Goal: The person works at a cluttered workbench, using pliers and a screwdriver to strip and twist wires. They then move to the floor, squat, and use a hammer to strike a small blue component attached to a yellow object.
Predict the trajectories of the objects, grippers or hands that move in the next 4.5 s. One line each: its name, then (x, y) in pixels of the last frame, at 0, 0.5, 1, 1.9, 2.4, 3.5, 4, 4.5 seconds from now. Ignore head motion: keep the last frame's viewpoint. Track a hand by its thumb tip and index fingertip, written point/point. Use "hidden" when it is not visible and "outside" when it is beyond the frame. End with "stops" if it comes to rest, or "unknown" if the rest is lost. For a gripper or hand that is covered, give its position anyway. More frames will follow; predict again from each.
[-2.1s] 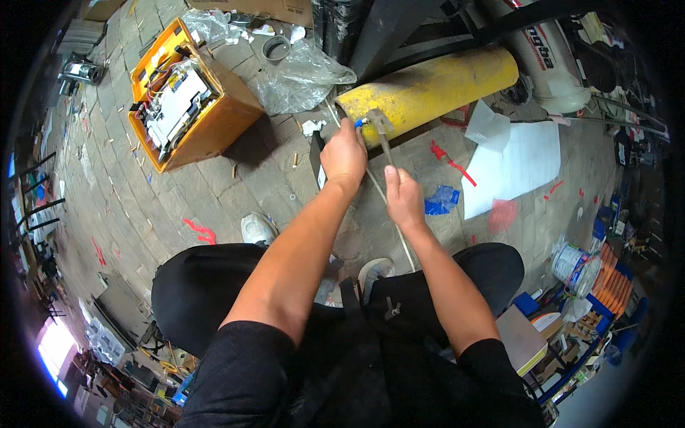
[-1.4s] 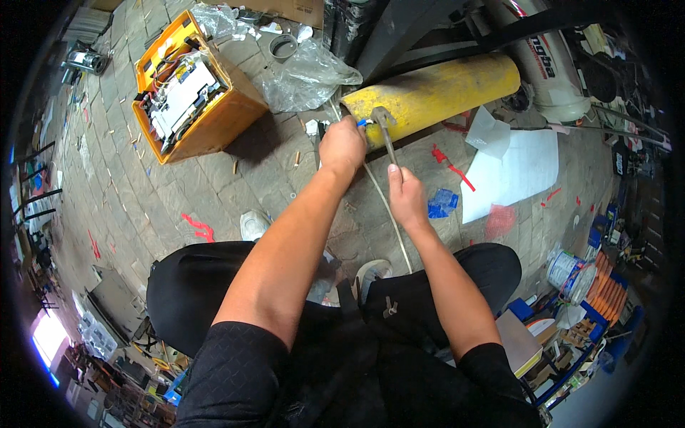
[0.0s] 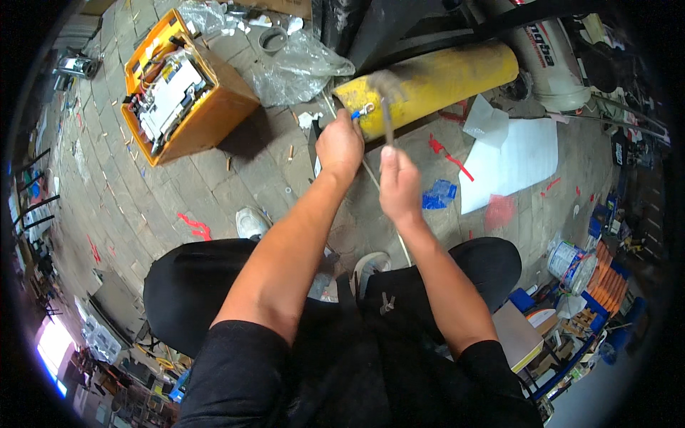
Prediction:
claw hammer: (387, 118) (380, 135) (406, 122) (381, 136) (386, 131) (533, 97) (566, 171) (394, 137)
right hand: (387, 150)/(384, 167) (383, 161)/(387, 175) (401, 160)/(400, 173) (387, 164)/(392, 181) (393, 161)/(399, 177) (480, 145)/(455, 161) (469, 168)/(444, 175) (395, 167)/(400, 178)

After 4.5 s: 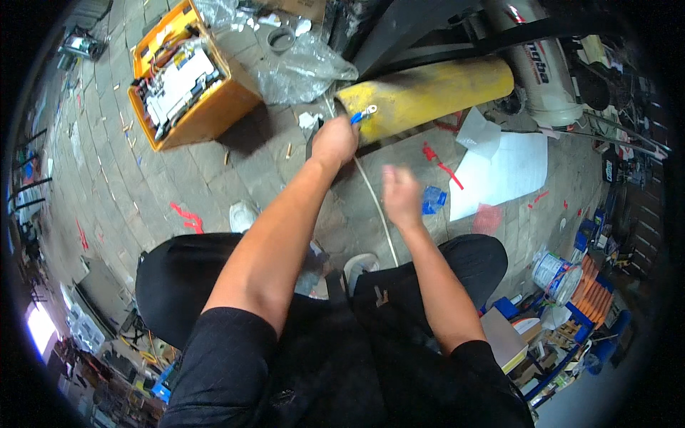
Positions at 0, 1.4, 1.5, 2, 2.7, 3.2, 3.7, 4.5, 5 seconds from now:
claw hammer: (390, 139) (428, 244) (428, 244) hidden hidden hidden hidden hidden hidden
blue cable with metal lug and attached black module: (356, 118) (408, 147) (462, 191) hidden hidden hidden hidden hidden hidden
left hand: (357, 126)/(347, 130) (412, 161)/(410, 161) (468, 215)/(464, 211) unknown
right hand: (388, 168)/(393, 179) (426, 162)/(424, 133) (475, 212)/(465, 174) unknown

